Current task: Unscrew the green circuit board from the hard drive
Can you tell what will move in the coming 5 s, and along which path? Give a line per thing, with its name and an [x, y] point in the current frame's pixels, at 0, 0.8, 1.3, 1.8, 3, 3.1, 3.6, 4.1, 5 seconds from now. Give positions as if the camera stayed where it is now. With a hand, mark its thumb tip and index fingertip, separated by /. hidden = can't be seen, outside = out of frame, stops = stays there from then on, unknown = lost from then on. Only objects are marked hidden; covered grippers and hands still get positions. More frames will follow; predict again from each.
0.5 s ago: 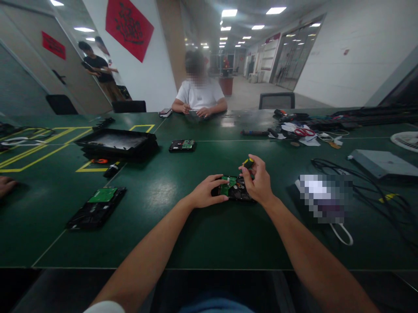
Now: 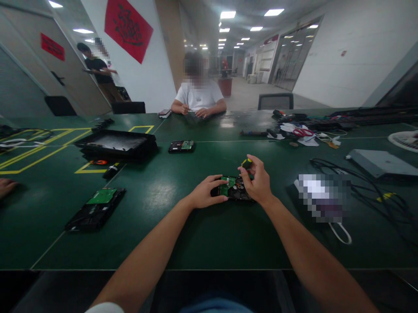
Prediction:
yellow and black screwdriver: [246, 164] [244, 162] [245, 162] [245, 161] [249, 160] [249, 160] [249, 160] [249, 161] [253, 160]
left hand: [226, 200]/[229, 181] [227, 201]/[229, 181] [227, 201]/[229, 182] [228, 202]/[229, 181] [230, 198]/[230, 179] [230, 198]/[230, 179] [229, 199]/[230, 179] [230, 199]/[230, 179] [236, 199]/[230, 176]
right hand: [242, 171]/[248, 154] [242, 168]/[246, 153] [243, 168]/[249, 153] [243, 167]/[247, 151] [248, 164]/[253, 151] [247, 165]/[252, 151] [245, 165]/[250, 151] [245, 166]/[250, 152] [249, 164]/[256, 150]

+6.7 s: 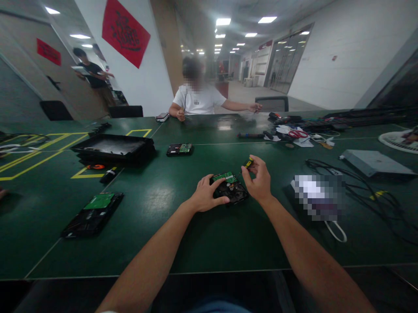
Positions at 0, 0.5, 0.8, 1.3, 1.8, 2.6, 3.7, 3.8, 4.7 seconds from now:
left hand: [228, 200]/[225, 179] [214, 180]/[221, 177] stops

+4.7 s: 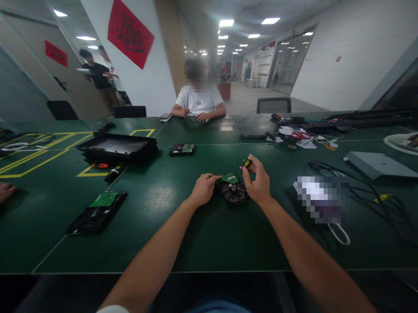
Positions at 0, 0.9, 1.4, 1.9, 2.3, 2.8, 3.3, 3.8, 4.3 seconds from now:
left hand: [214, 180]/[221, 177] [210, 181]/[219, 176] [209, 178]/[212, 174] [210, 180]/[218, 175] [211, 181]/[221, 178] stops

